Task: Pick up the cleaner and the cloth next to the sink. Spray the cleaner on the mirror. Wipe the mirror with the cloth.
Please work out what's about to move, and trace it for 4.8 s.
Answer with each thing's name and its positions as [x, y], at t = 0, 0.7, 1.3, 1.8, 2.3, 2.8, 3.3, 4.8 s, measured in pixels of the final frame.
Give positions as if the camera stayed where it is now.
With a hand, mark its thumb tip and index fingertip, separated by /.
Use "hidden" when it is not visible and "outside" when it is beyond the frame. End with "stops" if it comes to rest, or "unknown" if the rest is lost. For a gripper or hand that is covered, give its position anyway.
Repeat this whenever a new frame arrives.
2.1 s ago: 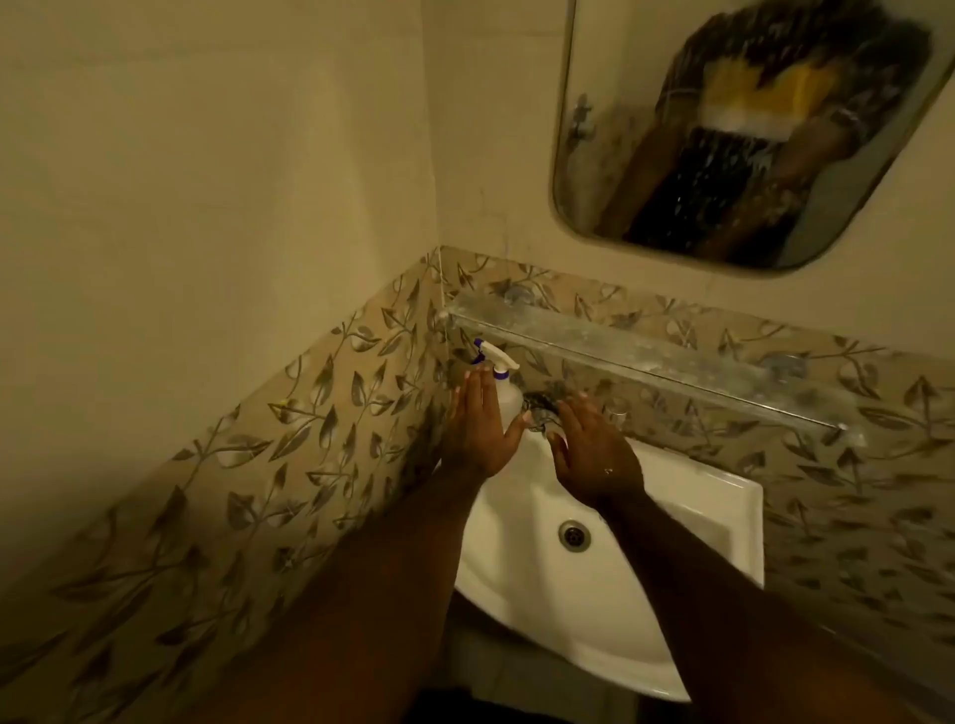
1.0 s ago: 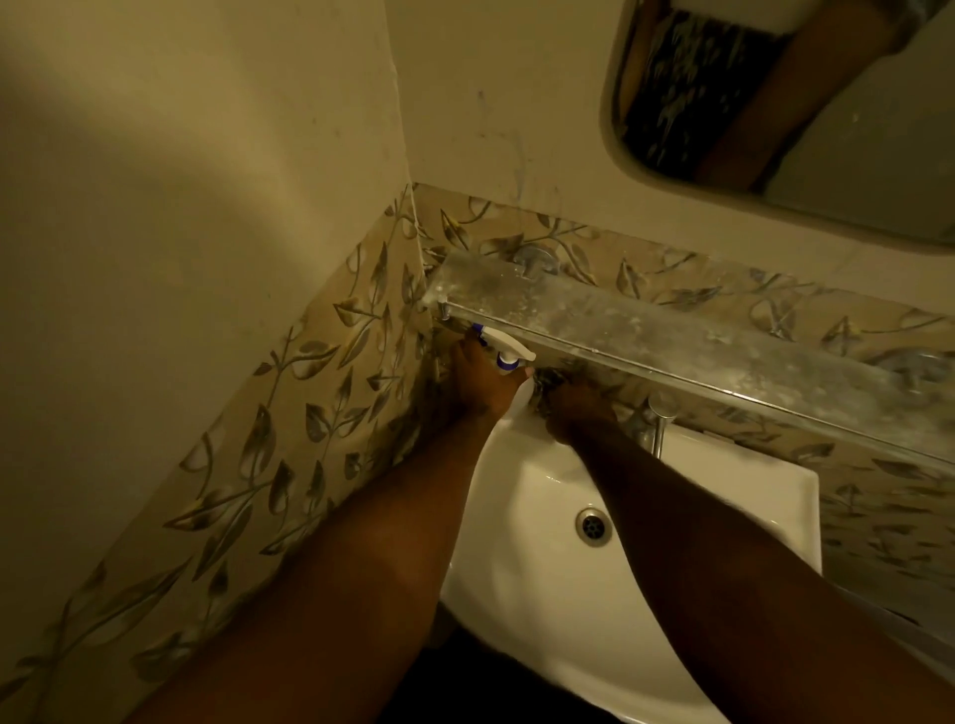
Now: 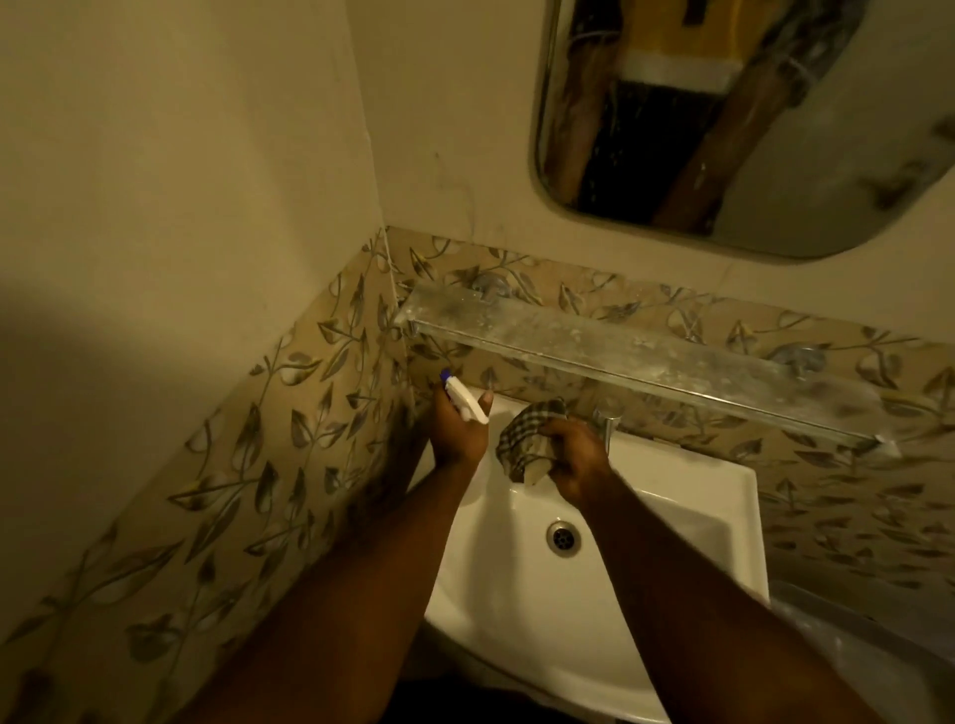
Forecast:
white spray bottle with blue nozzle: [466, 440] [531, 462] [691, 220] [714, 247] [738, 361] [746, 399] [583, 77] [455, 102]
checkered cloth: [530, 437] [629, 432] [851, 214] [855, 210] [897, 276] [904, 340] outside outside
left hand: [487, 397]/[449, 377] [539, 360]/[548, 391] outside outside/[818, 23] [874, 156]/[832, 226] [863, 220]/[826, 270] outside outside
right hand: [540, 434]/[535, 425] [656, 407]/[615, 400] [891, 160]/[842, 167] [895, 168]/[843, 154] [944, 236]/[882, 224] outside/[917, 278] outside outside

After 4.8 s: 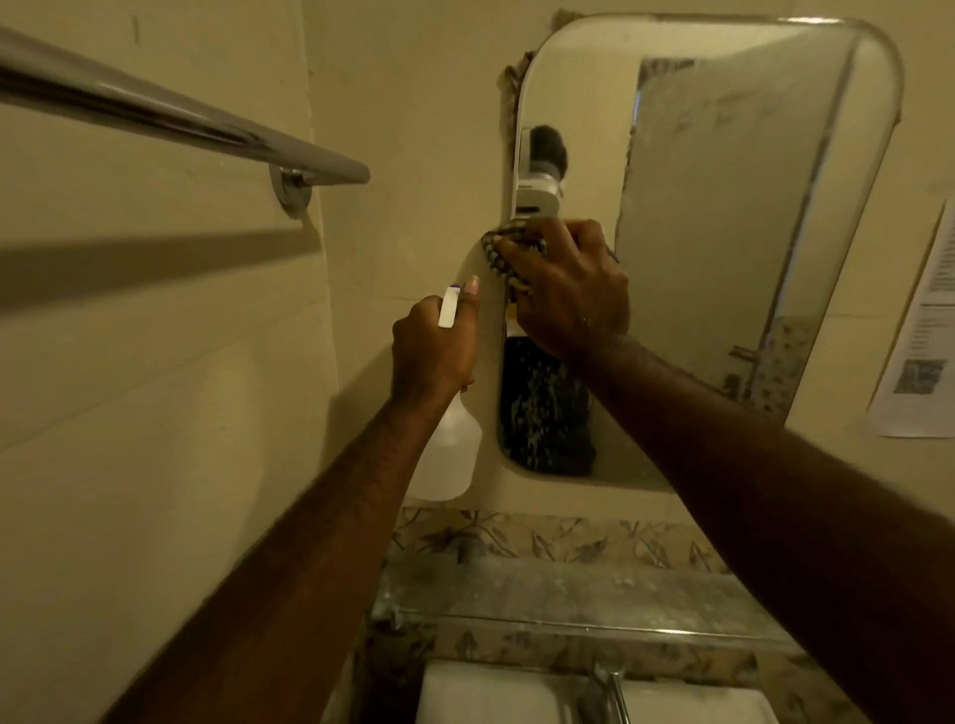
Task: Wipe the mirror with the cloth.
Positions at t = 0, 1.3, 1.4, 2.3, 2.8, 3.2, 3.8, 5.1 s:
white spray bottle with blue nozzle: [446, 422] [487, 541] [500, 544] [629, 568] [615, 556] [537, 554] [464, 574] [610, 484]
checkered cloth: [518, 254] [561, 442] [575, 445] [745, 461] [745, 430] [652, 409] [509, 388] [740, 326]
left hand: [469, 277]/[471, 322] [518, 409]/[512, 435] [532, 414]/[528, 436] [670, 434]/[657, 470] [653, 424]/[641, 458] [568, 419]/[565, 445] [477, 423]/[477, 453] [655, 333]/[641, 367]
right hand: [521, 275]/[515, 240] [540, 490]/[521, 483] [558, 498]/[539, 489] [725, 499]/[708, 488] [752, 444]/[760, 418] [651, 415]/[675, 390] [504, 417]/[490, 397] [736, 330]/[755, 299]

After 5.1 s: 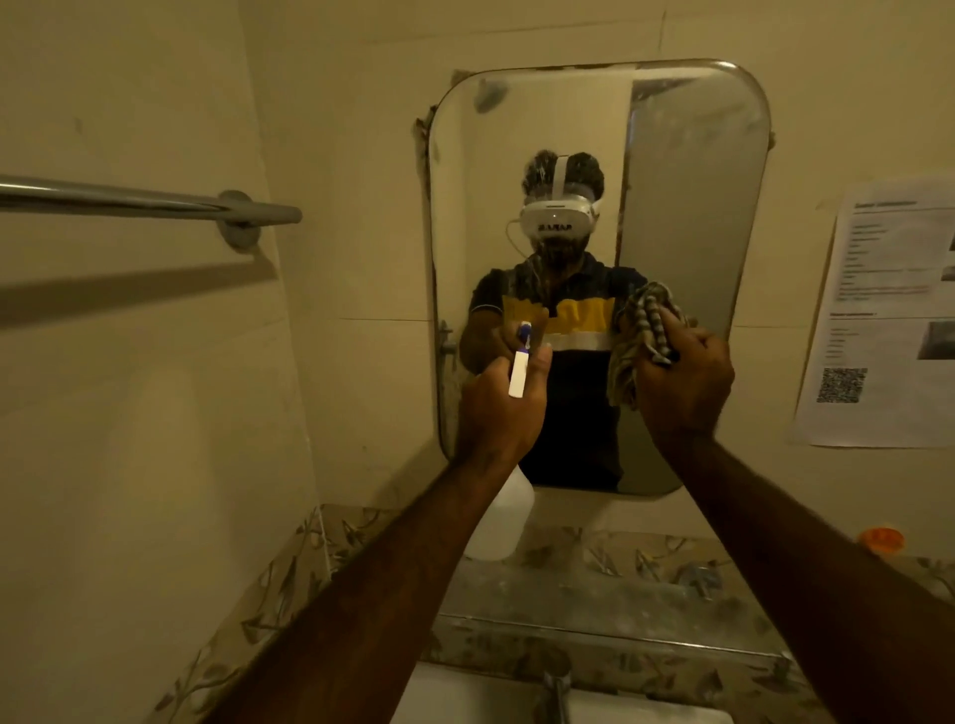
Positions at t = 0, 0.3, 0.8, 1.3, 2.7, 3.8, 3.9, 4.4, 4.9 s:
white spray bottle with blue nozzle: [503, 482] [434, 468] [396, 457] [536, 426] [404, 388] [553, 356] [539, 364] [420, 375] [479, 408]
checkered cloth: [648, 337] [515, 298] [469, 288] [655, 256] [463, 237] [722, 116] [719, 127] [495, 193] [571, 238]
left hand: [543, 345]/[539, 376] [463, 331]/[463, 362] [413, 320]/[417, 354] [575, 287]/[572, 321] [432, 233]/[431, 266] [613, 196]/[597, 245] [594, 210]/[583, 247] [448, 216]/[447, 270] [506, 257]/[507, 293]
right hand: [642, 341]/[662, 312] [499, 314]/[512, 278] [441, 347]/[433, 325] [632, 301]/[630, 275] [447, 293]/[417, 248] [671, 169]/[699, 83] [660, 181]/[694, 92] [446, 247]/[455, 175] [535, 286]/[529, 232]

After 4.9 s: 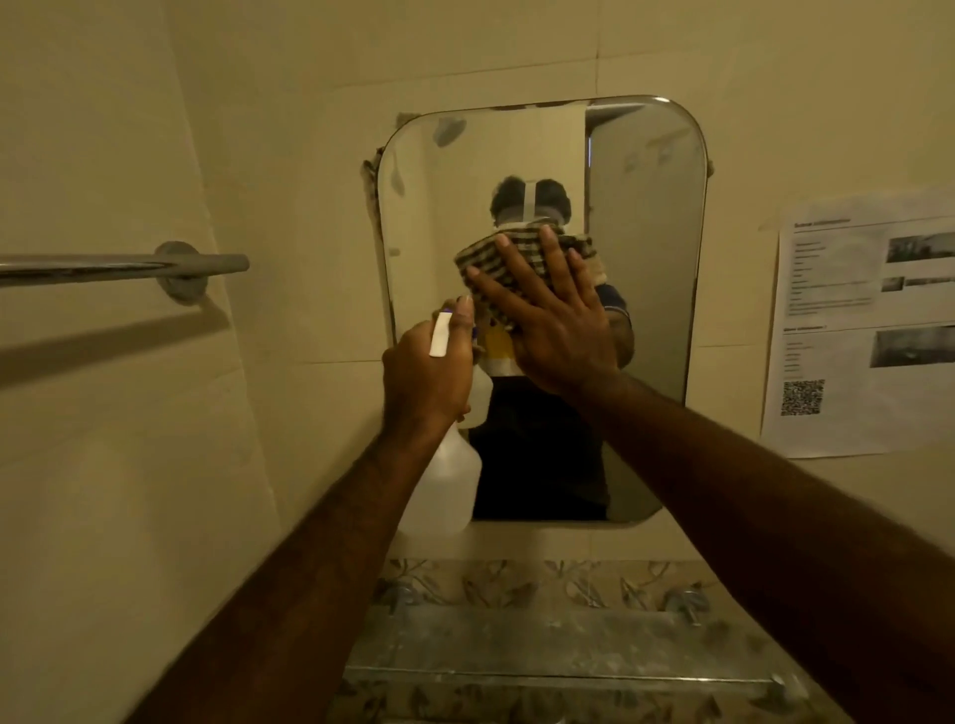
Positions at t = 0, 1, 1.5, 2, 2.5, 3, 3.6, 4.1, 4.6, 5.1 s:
white spray bottle with blue nozzle: [443, 451] [345, 506] [450, 536] [445, 568] [350, 557] [451, 593] [427, 605] [323, 545] [361, 400] [477, 408]
checkered cloth: [525, 270] [480, 331] [545, 388] [613, 442] [470, 403] [536, 469] [568, 481] [420, 400] [420, 172] [632, 153]
left hand: [459, 295]/[465, 330] [356, 353]/[368, 391] [470, 386]/[476, 416] [470, 416]/[478, 449] [369, 403]/[377, 442] [472, 444]/[481, 473] [458, 446]/[461, 492] [345, 382]/[354, 422] [374, 225]/[386, 280] [505, 236]/[512, 284]
right hand: [493, 320]/[484, 266] [434, 371]/[440, 310] [531, 430]/[510, 388] [575, 474]/[601, 420] [434, 445]/[432, 392] [523, 521]/[494, 490] [515, 502]/[561, 463] [376, 460]/[374, 399] [383, 235]/[383, 164] [568, 196]/[597, 124]

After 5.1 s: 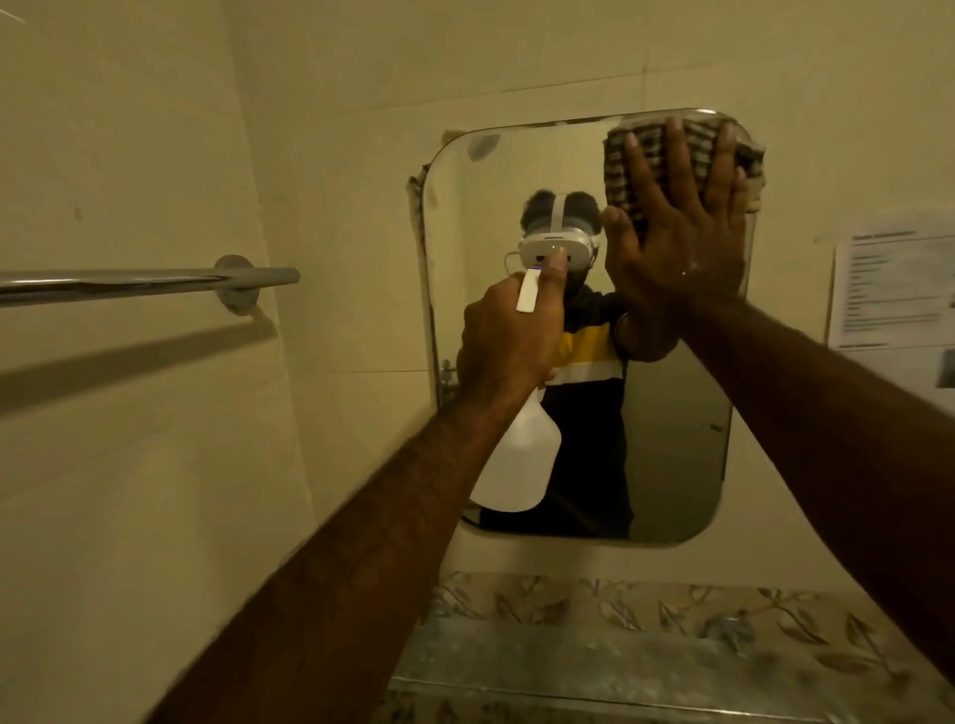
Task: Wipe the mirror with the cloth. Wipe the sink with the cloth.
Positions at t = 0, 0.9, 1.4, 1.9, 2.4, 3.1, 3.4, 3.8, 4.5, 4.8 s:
white spray bottle with blue nozzle: [519, 421] [533, 578] [438, 639] [379, 677] outside outside outside outside outside outside
checkered cloth: [680, 167] [689, 440] [559, 511] [454, 506] [427, 575] outside outside outside outside outside
left hand: [552, 251]/[556, 298] [559, 415]/[561, 449] [458, 472]/[466, 513] [399, 504]/[413, 530] [356, 592]/[368, 640] outside outside outside outside outside
right hand: [613, 210]/[644, 139] [647, 466]/[670, 419] [528, 528]/[552, 489] [417, 533]/[447, 486] [443, 580]/[427, 556] outside outside outside outside outside

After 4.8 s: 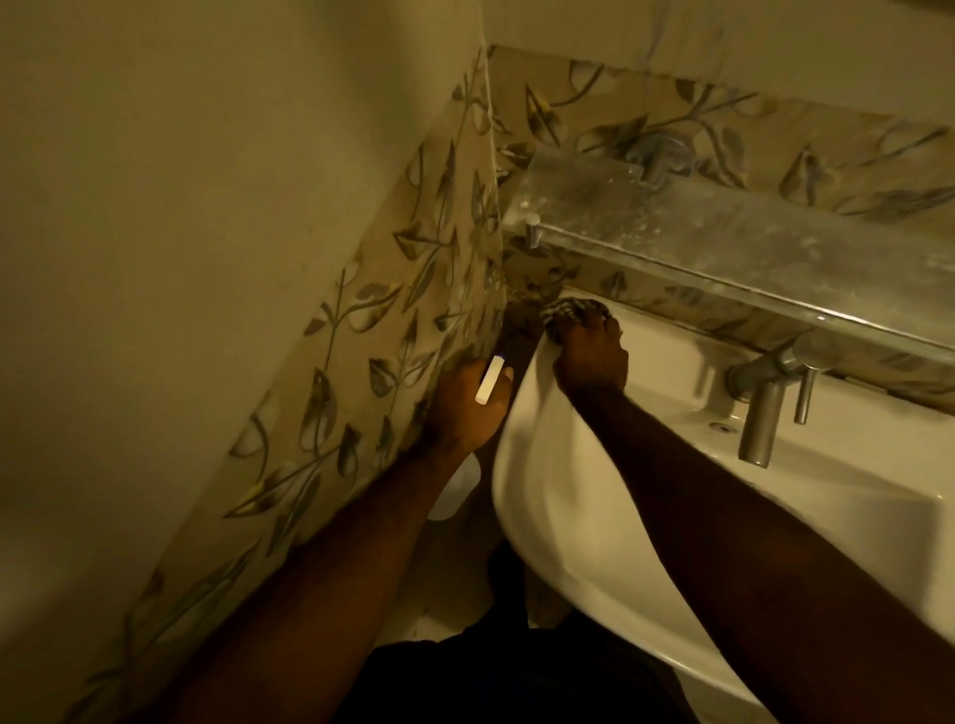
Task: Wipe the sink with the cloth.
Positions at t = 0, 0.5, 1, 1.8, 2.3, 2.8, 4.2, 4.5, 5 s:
white spray bottle with blue nozzle: [461, 457] [441, 514] [435, 599] [595, 675] [725, 698] [813, 633] [659, 528] [645, 518] [584, 512]
checkered cloth: [576, 319] [523, 411] [532, 523] [750, 653] [902, 672] outside [790, 411] [780, 425] [655, 401]
left hand: [503, 367]/[498, 380] [486, 423]/[479, 435] [490, 504]/[478, 525] [687, 620]/[666, 620] [850, 653]/[823, 663] [941, 581]/[918, 597] [738, 458]/[721, 472] [716, 443]/[700, 460] [645, 422]/[636, 431]
right hand: [564, 348]/[561, 319] [519, 447]/[500, 414] [509, 562]/[516, 523] outside/[735, 679] outside/[880, 677] [936, 599]/outside [760, 462]/[774, 412] [747, 460]/[771, 425] [639, 418]/[656, 386]

